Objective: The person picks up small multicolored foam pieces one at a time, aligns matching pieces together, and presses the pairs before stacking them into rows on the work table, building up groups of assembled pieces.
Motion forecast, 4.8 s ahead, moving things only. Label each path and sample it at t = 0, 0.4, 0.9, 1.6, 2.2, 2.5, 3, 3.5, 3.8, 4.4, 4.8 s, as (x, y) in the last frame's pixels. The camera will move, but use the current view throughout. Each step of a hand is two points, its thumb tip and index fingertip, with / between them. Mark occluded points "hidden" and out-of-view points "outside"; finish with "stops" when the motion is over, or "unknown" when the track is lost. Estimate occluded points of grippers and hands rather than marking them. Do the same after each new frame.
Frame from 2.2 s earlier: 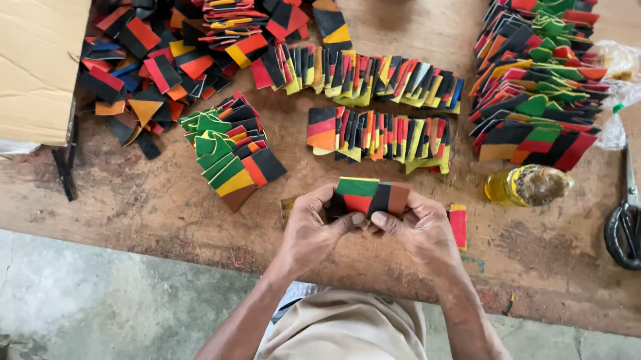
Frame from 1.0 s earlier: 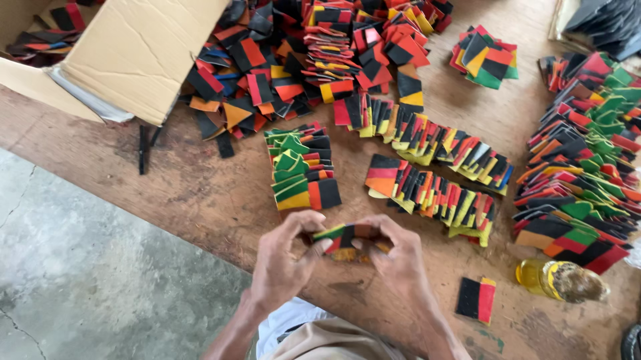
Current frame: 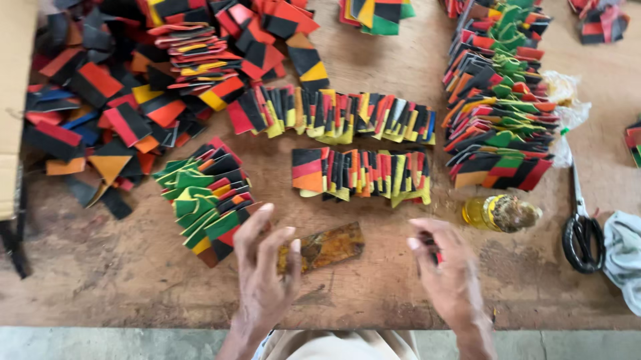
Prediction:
black and red foam piece: (431, 247) (425, 265) (373, 251) (368, 243) (353, 236) (350, 239) (342, 247) (345, 247) stops
green, orange and yellow foam piece: hidden (436, 248) (363, 266) (354, 267) (294, 250) (290, 248) (287, 239) stops
left hand: (296, 244)/(288, 230) (357, 259)/(360, 244) (363, 264)/(365, 240) (337, 273)/(336, 268) (318, 256)/(305, 235) (362, 262)/(346, 221) (338, 273)/(338, 233) (342, 272)/(346, 239) (345, 273)/(350, 242) stops
right hand: (413, 241)/(417, 222) (418, 269)/(448, 243) (376, 283)/(384, 243) (373, 259)/(376, 246) (376, 253)/(381, 238) (381, 244)/(376, 225) (380, 249)/(374, 227) (381, 254)/(374, 231) (381, 255)/(373, 231) (401, 238)/(398, 216) (366, 251)/(361, 231)

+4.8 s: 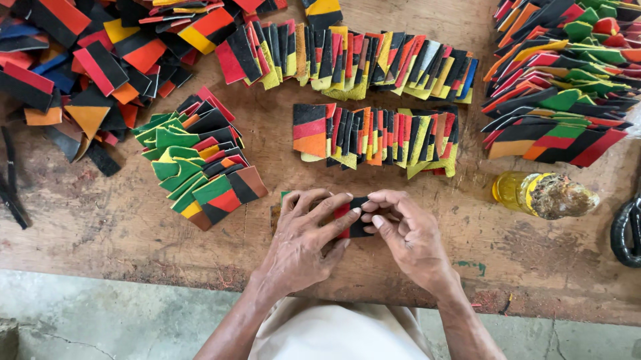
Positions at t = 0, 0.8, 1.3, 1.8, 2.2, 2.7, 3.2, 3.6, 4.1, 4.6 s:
green, orange and yellow foam piece: (286, 202) (286, 201) (292, 219) (296, 217) (321, 217) (325, 215) stops
left hand: (344, 244)/(357, 214) (344, 243)/(356, 216) (308, 247)/(309, 205) (298, 247)/(298, 201) (321, 253)/(317, 215) (322, 248)/(319, 213) (324, 249)/(321, 214) (326, 254)/(324, 197) (296, 221)/(289, 187) (307, 223)/(297, 190)
right hand: (375, 220)/(371, 199) (390, 215)/(393, 193) (352, 237)/(349, 204) stops

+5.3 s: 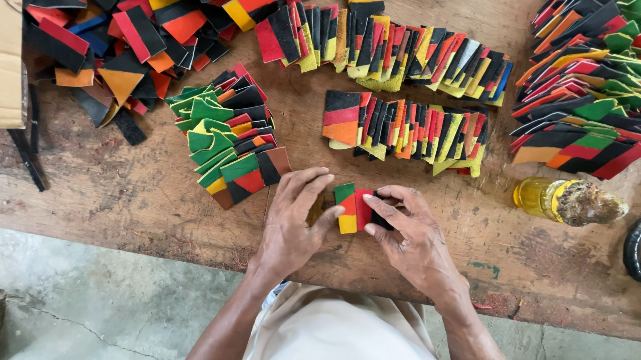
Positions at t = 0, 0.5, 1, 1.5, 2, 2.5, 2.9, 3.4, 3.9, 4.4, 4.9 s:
black and red foam piece: (375, 209) (375, 210) (377, 221) (382, 218) (389, 209) (400, 227) (401, 224) (390, 214) (389, 208) stops
green, orange and yellow foam piece: (347, 208) (347, 208) (350, 210) (352, 209) (357, 202) (360, 211) (361, 211) (357, 204) stops
left hand: (342, 214)/(332, 177) (344, 213)/(341, 182) (358, 208)/(348, 185) (360, 202)/(357, 189) (358, 205)/(360, 185) (356, 214)/(368, 201) (357, 215)/(370, 200) (363, 205)/(364, 186) (362, 198)/(362, 182) (362, 206)/(365, 178) (361, 209)/(358, 174)
right hand: (369, 230)/(366, 199) (372, 212)/(376, 189) (373, 210)/(373, 198) (372, 203)/(372, 196) (377, 205)/(379, 192) (389, 218)/(382, 211) (391, 214)/(382, 207) (378, 204)/(378, 198) (374, 201)/(380, 188) (380, 208)/(385, 187) (377, 211)/(381, 190)

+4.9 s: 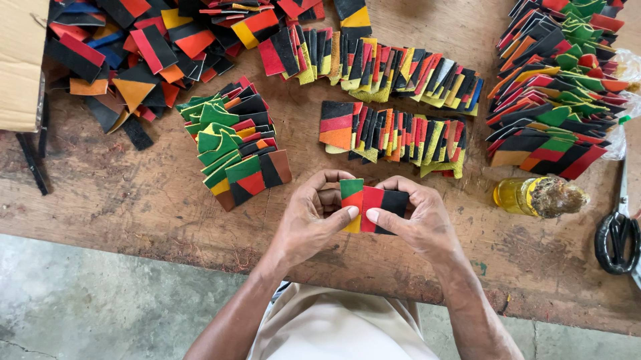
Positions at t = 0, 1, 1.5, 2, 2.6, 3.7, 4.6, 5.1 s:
black and red foam piece: (384, 211) (384, 197) (385, 197) (386, 197) (385, 197) (390, 206) (264, 170) (264, 170)
green, orange and yellow foam piece: (352, 205) (351, 195) (352, 194) (353, 193) (351, 193) (357, 205) (238, 183) (238, 183)
left hand: (356, 211)/(352, 179) (356, 213)/(355, 183) (359, 211)/(358, 184) (359, 212)/(359, 185) (363, 211)/(366, 189) (362, 204)/(370, 187) (258, 189)/(191, 165) (267, 182)/(196, 157)
right hand: (371, 215)/(374, 195) (375, 213)/(373, 197) (373, 212)/(372, 195) (374, 212)/(373, 199) (370, 212)/(369, 199) (376, 203)/(376, 195) (305, 185)/(313, 141) (316, 195)/(316, 153)

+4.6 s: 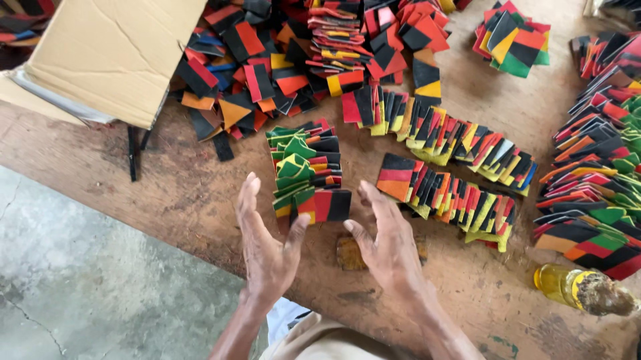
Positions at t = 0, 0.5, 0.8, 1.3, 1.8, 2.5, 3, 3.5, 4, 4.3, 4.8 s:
red, black and yellow patchwork piece: hidden hidden hidden (498, 223) (481, 227) (486, 231) (514, 280) (471, 258) (498, 254) (498, 238) (490, 230)
left hand: (308, 218)/(259, 183) (317, 213)/(266, 178) (368, 239)/(363, 206) (471, 236)/(490, 207) (459, 244)/(484, 210) (453, 232)/(483, 211) (479, 237)/(495, 223) (448, 245)/(450, 227) (468, 236)/(510, 197) (472, 239)/(507, 201) (455, 245)/(494, 211)
right hand: (351, 223)/(368, 185) (360, 235)/(369, 197) (449, 255)/(469, 227) (488, 246)/(518, 227) (455, 254)/(477, 235) (483, 249)/(493, 231) (510, 298)/(529, 288) (472, 274)/(484, 262) (483, 273)/(499, 264) (473, 257)/(490, 241) (455, 250)/(485, 222)

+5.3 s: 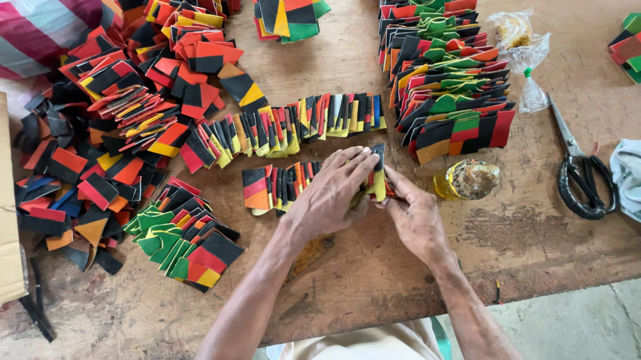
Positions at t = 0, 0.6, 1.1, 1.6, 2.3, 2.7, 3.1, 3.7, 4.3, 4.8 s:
stained brown rectangular plate: (302, 260) (302, 260) (302, 260) (302, 260) (302, 260) (302, 260) (302, 260) (305, 263) (326, 247) hidden
black and red foam piece: hidden (393, 199) (354, 230) (301, 253) (312, 258) (308, 264) (324, 258) (364, 246) (331, 254) (339, 247)
red, orange and green foam piece: hidden (399, 188) (365, 239) (312, 264) (323, 282) (322, 287) (325, 293) (285, 246) (288, 260) (276, 277)
left hand: (363, 198)/(372, 155) (369, 181)/(374, 150) (355, 241)/(359, 215) (298, 276)/(302, 250) (309, 296)/(308, 288) (314, 312)/(310, 299) (316, 312)/(311, 301) (292, 279)/(294, 248) (331, 285)/(317, 252) (345, 272)/(337, 238)
right hand: (383, 200)/(382, 163) (403, 203)/(404, 182) (382, 234)/(375, 221) (350, 249)/(331, 235) (315, 258)/(309, 247) (314, 261)/(308, 249) (315, 264)/(315, 255) (366, 242)/(360, 230) (378, 232)/(372, 208) (381, 238)/(373, 215)

